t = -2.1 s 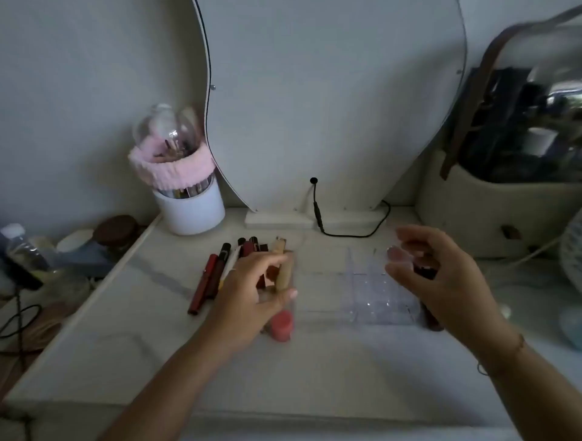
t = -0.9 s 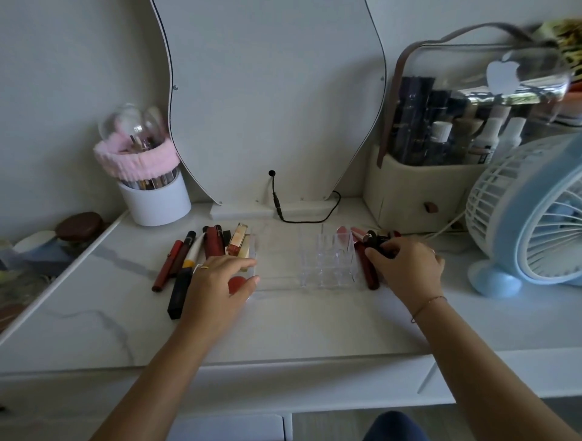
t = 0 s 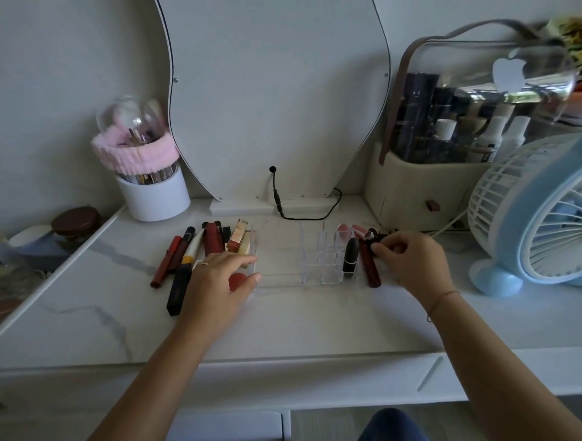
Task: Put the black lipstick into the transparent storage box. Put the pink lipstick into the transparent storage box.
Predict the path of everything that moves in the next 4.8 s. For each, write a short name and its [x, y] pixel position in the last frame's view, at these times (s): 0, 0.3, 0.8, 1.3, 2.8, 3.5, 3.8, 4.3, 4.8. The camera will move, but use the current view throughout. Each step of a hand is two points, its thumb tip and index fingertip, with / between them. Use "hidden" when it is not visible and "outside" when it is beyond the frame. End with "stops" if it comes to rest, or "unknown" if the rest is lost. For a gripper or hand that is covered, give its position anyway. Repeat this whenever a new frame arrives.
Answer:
pink lipstick with silver end: [361, 230] [361, 230] [361, 228] [351, 223] [350, 242] stops
pink lipstick with silver end: [344, 232] [344, 232] [344, 232] [344, 232] [347, 240] [354, 205] [334, 212] [329, 239] [329, 250]
left hand: [257, 275]/[254, 257] [256, 274]/[255, 257] [256, 274]/[254, 254] [256, 275]/[255, 255] [265, 281]/[249, 279] stops
right hand: [373, 242]/[377, 246] [370, 241]/[378, 246] [358, 230]/[362, 223] [362, 208]/[358, 196] [334, 228]/[333, 223] [353, 192]/[349, 193] [337, 199]/[334, 191] [326, 229]/[322, 220] [328, 240]/[325, 233]

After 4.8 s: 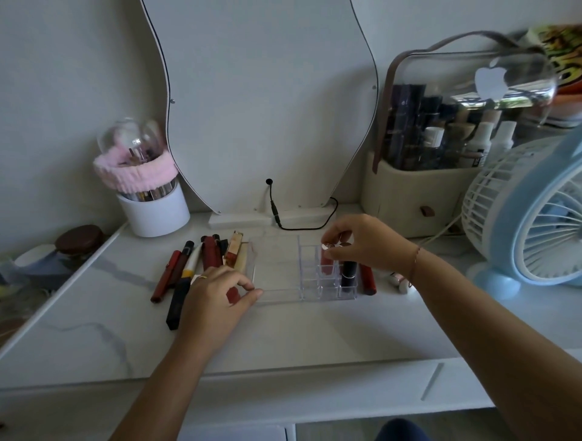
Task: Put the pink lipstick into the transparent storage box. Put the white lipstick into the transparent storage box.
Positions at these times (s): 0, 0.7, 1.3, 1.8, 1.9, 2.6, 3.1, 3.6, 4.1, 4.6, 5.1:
white bullet lipstick: [406, 286] [406, 286] [406, 286] [406, 286] [406, 286] [406, 286] [421, 281] [416, 258] [330, 252] [329, 274] [331, 275]
right hand: [324, 250]/[321, 243] [361, 233]/[368, 238] [359, 239]/[370, 241] [351, 247]/[365, 248] [350, 249]/[366, 250] [404, 280]/[414, 262] [407, 286]/[401, 282] [404, 255]/[413, 242] [329, 243]/[327, 226] [323, 257]/[322, 250] [375, 222]/[374, 212]

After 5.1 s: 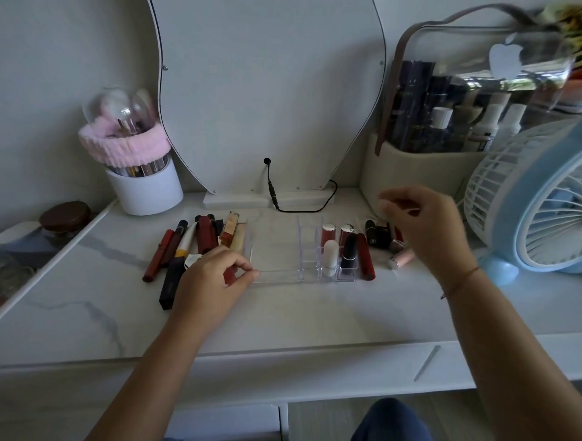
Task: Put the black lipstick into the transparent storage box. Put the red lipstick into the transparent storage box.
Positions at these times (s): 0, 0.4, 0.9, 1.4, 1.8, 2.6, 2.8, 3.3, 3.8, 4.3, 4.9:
black bullet lipstick with silver band: [371, 233] [371, 233] [371, 233] [365, 223] [365, 220] [307, 226] [309, 236] [315, 232] stops
metallic red lipstick with silver trim: [397, 238] [397, 238] [396, 229] hidden hidden hidden hidden [399, 233] [395, 227] [380, 194] [339, 224]
right hand: [379, 203]/[377, 193] [384, 231]/[399, 230] [392, 234]/[400, 226] [357, 222]/[373, 224] [358, 222]/[365, 223] [306, 218]/[302, 206] [305, 226]/[301, 215] [407, 227]/[408, 223] [388, 234]/[397, 239] [373, 198]/[380, 188] [336, 210]/[336, 208]

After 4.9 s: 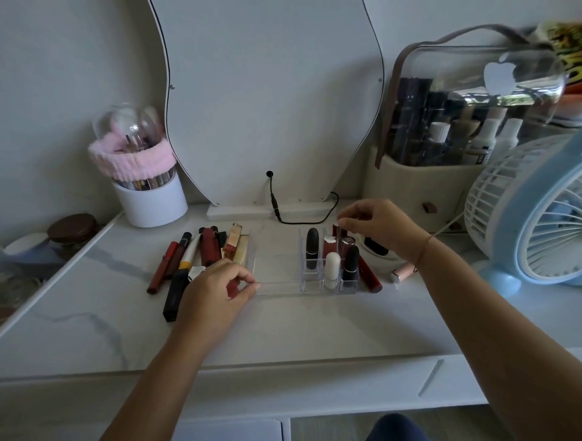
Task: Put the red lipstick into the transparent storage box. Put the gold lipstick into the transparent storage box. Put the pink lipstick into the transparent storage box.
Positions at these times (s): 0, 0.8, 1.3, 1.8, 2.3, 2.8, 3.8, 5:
square black and gold lipstick: [376, 246] [372, 240] [370, 226] [316, 271] [316, 263] [314, 266] stops
slim pale pink lipstick: [404, 272] [404, 272] [404, 272] [404, 272] hidden hidden [402, 271] [390, 263]
left hand: [258, 287]/[252, 285] [258, 286]/[252, 283] [291, 262]/[283, 247] [321, 264]/[317, 243] [318, 263]/[313, 242] [314, 266]/[309, 248] [289, 286]/[294, 278] [299, 284]/[298, 270]
right hand: [337, 222]/[338, 220] [369, 241]/[378, 253] [369, 226]/[358, 227] [317, 277]/[320, 264] [383, 270]/[382, 266] [390, 271]/[388, 267] [396, 279]/[393, 265] [393, 263]/[395, 256]

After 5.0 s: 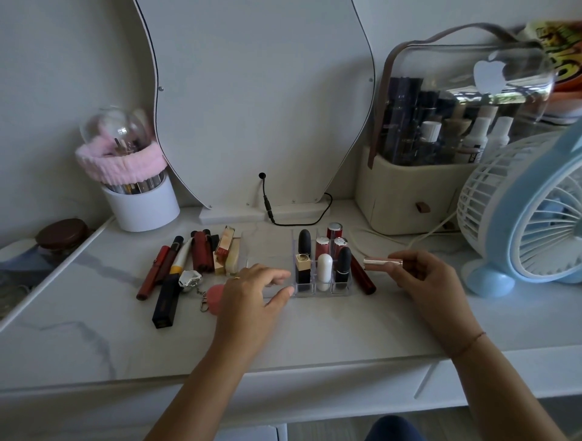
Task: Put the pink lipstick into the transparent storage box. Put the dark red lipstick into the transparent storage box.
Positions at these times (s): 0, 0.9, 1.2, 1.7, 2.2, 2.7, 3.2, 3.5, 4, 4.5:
slim pale pink lipstick: [383, 264] [318, 215] [313, 231] [313, 235] hidden hidden hidden hidden hidden hidden
long dark red lipstick tube: [361, 275] [361, 275] [361, 275] [361, 275] [361, 275] [361, 275] [360, 278] [361, 260] [371, 263] [368, 263]
left hand: [291, 287]/[290, 273] [290, 290]/[291, 280] [289, 288]/[290, 279] [289, 288]/[290, 281] [290, 290]/[291, 282] [289, 291]/[289, 283] [287, 289]/[288, 281] [284, 289]/[286, 279] [257, 289]/[259, 282] [144, 274]/[148, 269]
right hand: [386, 264]/[388, 257] [323, 206]/[319, 195] [311, 222]/[307, 212] [313, 231]/[301, 229] [335, 211]/[323, 202] [371, 243]/[366, 236] [352, 265]/[353, 254] [357, 266]/[354, 256] [359, 264]/[357, 256] [355, 271]/[355, 260]

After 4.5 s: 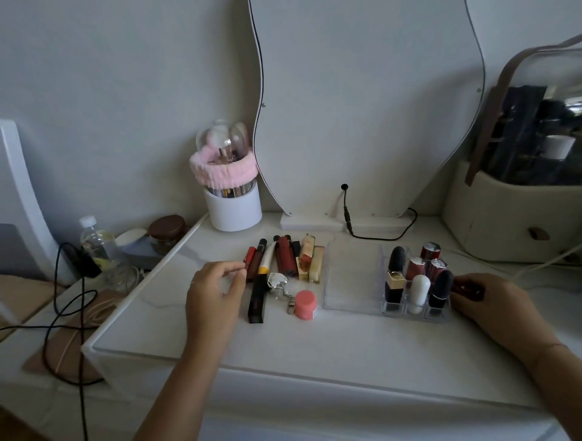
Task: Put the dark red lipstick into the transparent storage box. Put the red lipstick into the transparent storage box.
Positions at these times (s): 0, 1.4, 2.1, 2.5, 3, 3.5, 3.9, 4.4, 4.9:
long dark red lipstick tube: [468, 290] [341, 246] [335, 251] stops
slim bright red lipstick tube: [249, 257] [249, 257] [248, 258] [245, 258] [242, 244] [338, 217] [355, 211] [353, 222] [341, 243]
left hand: [242, 271]/[245, 267] [241, 264]/[242, 262] [245, 270]/[244, 264] [242, 264]/[240, 260] [238, 255]/[239, 258] [345, 217]/[339, 211] [368, 195]/[364, 189] [370, 210]/[361, 197] [358, 236]/[353, 219]
right hand: [449, 296]/[447, 284] [337, 237]/[334, 227] [333, 240]/[330, 227] [460, 222]/[456, 213] [477, 273]/[467, 263] [477, 273]/[468, 265] stops

